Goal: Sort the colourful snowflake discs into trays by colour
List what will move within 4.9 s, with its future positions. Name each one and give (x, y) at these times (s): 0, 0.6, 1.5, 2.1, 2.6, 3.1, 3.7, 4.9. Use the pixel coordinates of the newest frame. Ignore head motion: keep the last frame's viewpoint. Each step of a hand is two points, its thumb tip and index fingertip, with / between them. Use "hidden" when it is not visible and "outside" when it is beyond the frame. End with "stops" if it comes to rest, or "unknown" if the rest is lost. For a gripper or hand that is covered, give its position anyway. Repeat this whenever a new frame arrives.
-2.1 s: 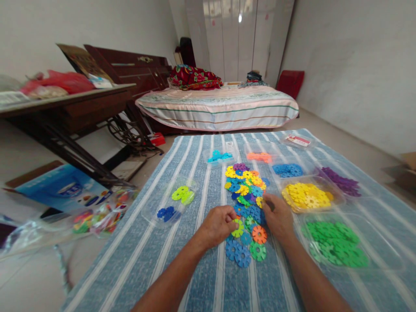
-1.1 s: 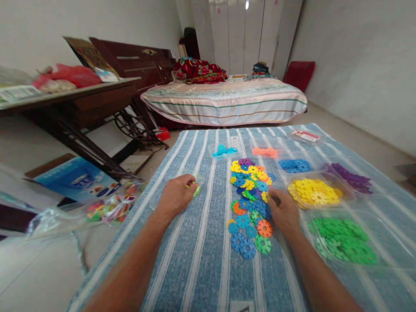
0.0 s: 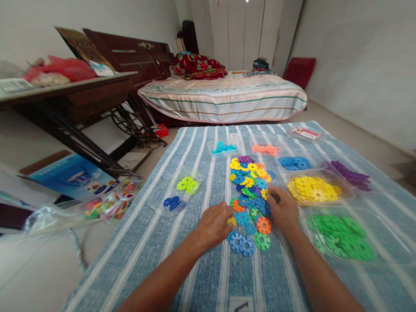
yellow snowflake disc: (231, 222) (259, 205) hidden hidden hidden hidden hidden hidden
orange snowflake disc: (239, 206) (237, 205) (236, 202) (236, 183) hidden hidden hidden hidden
left hand: (231, 224)/(231, 223) (261, 201)/(261, 201) (243, 209)/(235, 204) (235, 181)/(233, 180) (259, 159)/(257, 162) (232, 203)/(232, 199) (225, 203)/(224, 201) (244, 222)/(241, 213)

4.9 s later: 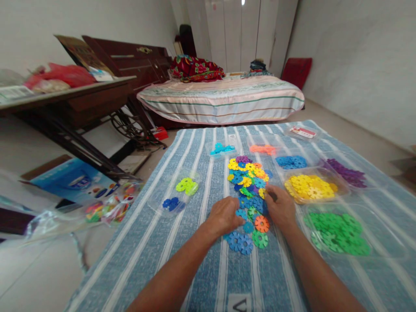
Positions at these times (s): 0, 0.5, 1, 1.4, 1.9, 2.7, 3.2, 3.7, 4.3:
turquoise snowflake disc: (241, 216) (247, 226) (248, 228) (236, 208) (229, 163) hidden hidden hidden hidden
turquoise snowflake disc: (228, 236) (228, 236) (228, 236) (228, 236) (228, 236) (228, 234) (220, 226) hidden hidden
left hand: (242, 221)/(239, 213) (246, 230)/(246, 224) (245, 229)/(243, 226) (239, 205)/(234, 202) (231, 159)/(226, 161) (219, 234)/(225, 234) (217, 227)/(217, 226) (223, 152)/(221, 151) (244, 247)/(240, 237)

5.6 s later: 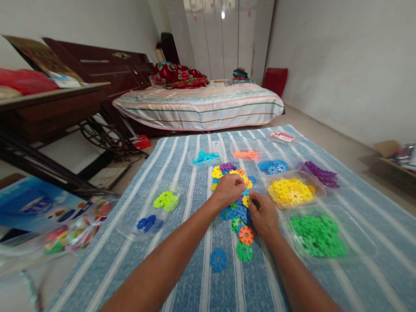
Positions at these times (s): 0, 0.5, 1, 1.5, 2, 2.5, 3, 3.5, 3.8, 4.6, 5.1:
blue snowflake disc: (218, 260) (219, 262) (226, 226) (264, 161) hidden hidden hidden hidden hidden hidden hidden
orange snowflake disc: (246, 236) (246, 236) (246, 236) (246, 236) (248, 236) (245, 238) (249, 147) hidden hidden hidden hidden
pile of mixed-colour snowflake discs: (237, 206) (237, 206) (237, 206) (237, 206) (237, 206) (237, 206) (237, 206) (237, 206) (235, 203) (226, 208) (227, 199)
left hand: (245, 187)/(245, 189) (217, 266)/(218, 254) (227, 226)/(224, 225) (253, 183)/(253, 183) (245, 242)/(245, 233) (242, 233)/(240, 234) (244, 147)/(240, 149) (233, 196)/(234, 193) (239, 213)/(237, 199) (224, 219)/(227, 214) (219, 206)/(218, 198)
right hand: (252, 204)/(249, 197) (253, 204)/(250, 198) (252, 204)/(249, 197) (252, 203)/(248, 197) (252, 204)/(249, 197) (251, 204)/(248, 197) (251, 204)/(248, 197) (251, 204)/(249, 197) (252, 204)/(249, 197) (241, 211)/(241, 207) (235, 207)/(234, 209)

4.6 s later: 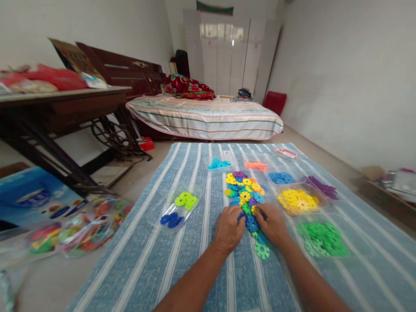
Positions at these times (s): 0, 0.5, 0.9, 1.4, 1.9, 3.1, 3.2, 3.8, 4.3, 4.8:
bunch of purple snowflake discs: (240, 175) (240, 175) (240, 175) (240, 175) (240, 175) (231, 186) (231, 188) (230, 204) (242, 213) (261, 199)
pile of mixed-colour snowflake discs: (247, 206) (251, 200) (253, 201) (246, 206) (246, 202) (238, 216) (238, 217) (240, 220) (243, 217) (243, 217)
left hand: (243, 218)/(245, 213) (238, 206)/(236, 199) (238, 203)/(235, 197) (234, 202)/(231, 195) (231, 197)/(227, 191) (221, 199)/(222, 195) (221, 200)/(221, 195) (220, 199)/(221, 195) (222, 198)/(226, 196) (225, 198)/(226, 196)
right hand: (257, 212)/(255, 209) (251, 207)/(249, 210) (248, 202)/(247, 205) (247, 186)/(254, 182) (237, 204)/(240, 201) (223, 180)/(229, 174) (221, 180)/(228, 173) (225, 210)/(224, 198) (239, 225)/(240, 203) (260, 209)/(262, 192)

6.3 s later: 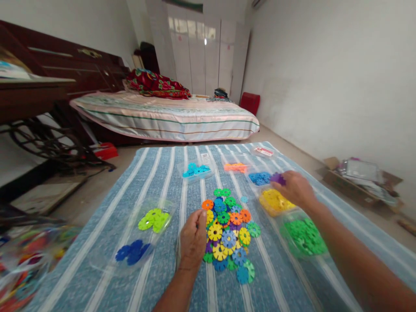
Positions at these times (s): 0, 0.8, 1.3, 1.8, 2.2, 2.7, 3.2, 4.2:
bunch of purple snowflake discs: (278, 179) (295, 176) hidden hidden hidden hidden hidden hidden
light blue snowflake disc: (228, 238) (228, 238) (228, 238) (235, 247) (255, 227) (258, 191) hidden hidden
bunch of yellow snowflake discs: hidden hidden hidden hidden (211, 222) (211, 222) (208, 221) (224, 217)
left hand: (204, 214)/(206, 212) (206, 215)/(207, 213) (206, 217)/(208, 215) (206, 217)/(209, 215) (205, 218)/(208, 217) (202, 217)/(206, 217) (200, 216)/(205, 216) (209, 219)/(212, 219)
right hand: (272, 183)/(280, 183) (292, 179)/(294, 179) (238, 232)/(235, 224) (235, 251)/(231, 247) (246, 225)/(243, 230) (254, 188)/(253, 191) (208, 225)/(209, 220) (230, 211)/(230, 224)

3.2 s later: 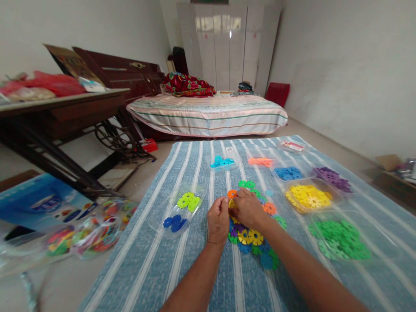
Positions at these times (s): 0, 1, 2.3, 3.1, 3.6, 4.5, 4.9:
bunch of yellow snowflake discs: (233, 205) (249, 202) (241, 213) (264, 222) (246, 215) (258, 233) (259, 235)
left hand: (226, 200)/(230, 200) (234, 203)/(236, 204) stops
right hand: (232, 208)/(233, 205) (254, 198)/(254, 209) (244, 218)/(239, 220) (255, 216)/(254, 211) (253, 215)/(249, 215) (258, 239)/(255, 227) (261, 236)/(258, 230)

